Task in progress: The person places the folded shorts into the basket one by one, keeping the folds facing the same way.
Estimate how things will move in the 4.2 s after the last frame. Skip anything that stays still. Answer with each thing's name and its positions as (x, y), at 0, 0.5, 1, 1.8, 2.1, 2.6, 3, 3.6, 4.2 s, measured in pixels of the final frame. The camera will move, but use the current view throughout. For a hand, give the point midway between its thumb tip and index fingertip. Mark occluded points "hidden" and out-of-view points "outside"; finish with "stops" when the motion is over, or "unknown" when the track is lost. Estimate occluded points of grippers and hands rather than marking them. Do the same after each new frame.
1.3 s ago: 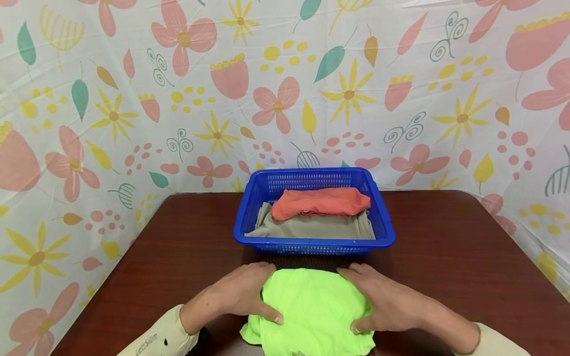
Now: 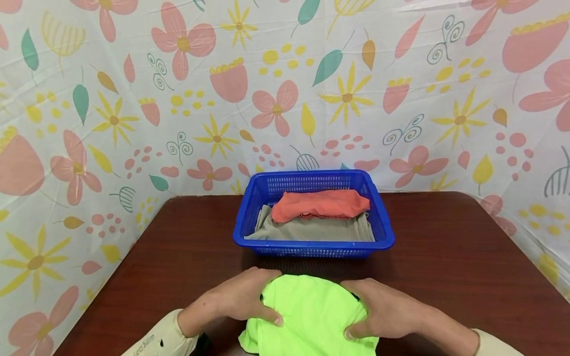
folded neon green shorts: (312, 320) (311, 321) (312, 321) (313, 321) (312, 320) (313, 320) (314, 318) (316, 315) (315, 300)
left hand: (295, 306) (293, 307) (294, 308) (294, 306) (294, 306) (294, 304) (295, 302) (294, 297) (292, 280)
right hand: (348, 321) (350, 321) (353, 322) (357, 322) (356, 320) (356, 319) (356, 315) (356, 308) (354, 289)

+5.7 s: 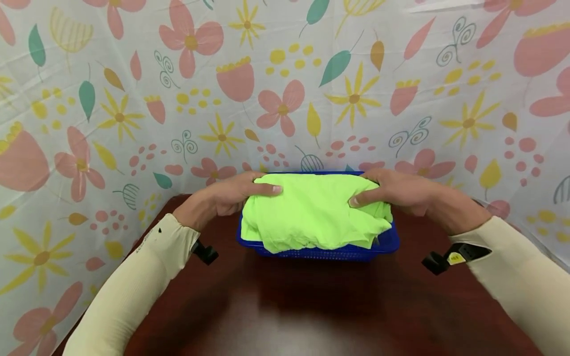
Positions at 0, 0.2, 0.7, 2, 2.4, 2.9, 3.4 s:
folded neon green shorts: (316, 211) (315, 202) (312, 189) (306, 180) (306, 186) (309, 192) (310, 197)
left hand: (294, 191) (294, 184) (295, 171) (293, 167) (292, 172) (291, 171) (290, 178)
right hand: (364, 200) (355, 194) (344, 179) (336, 167) (337, 172) (341, 180) (343, 187)

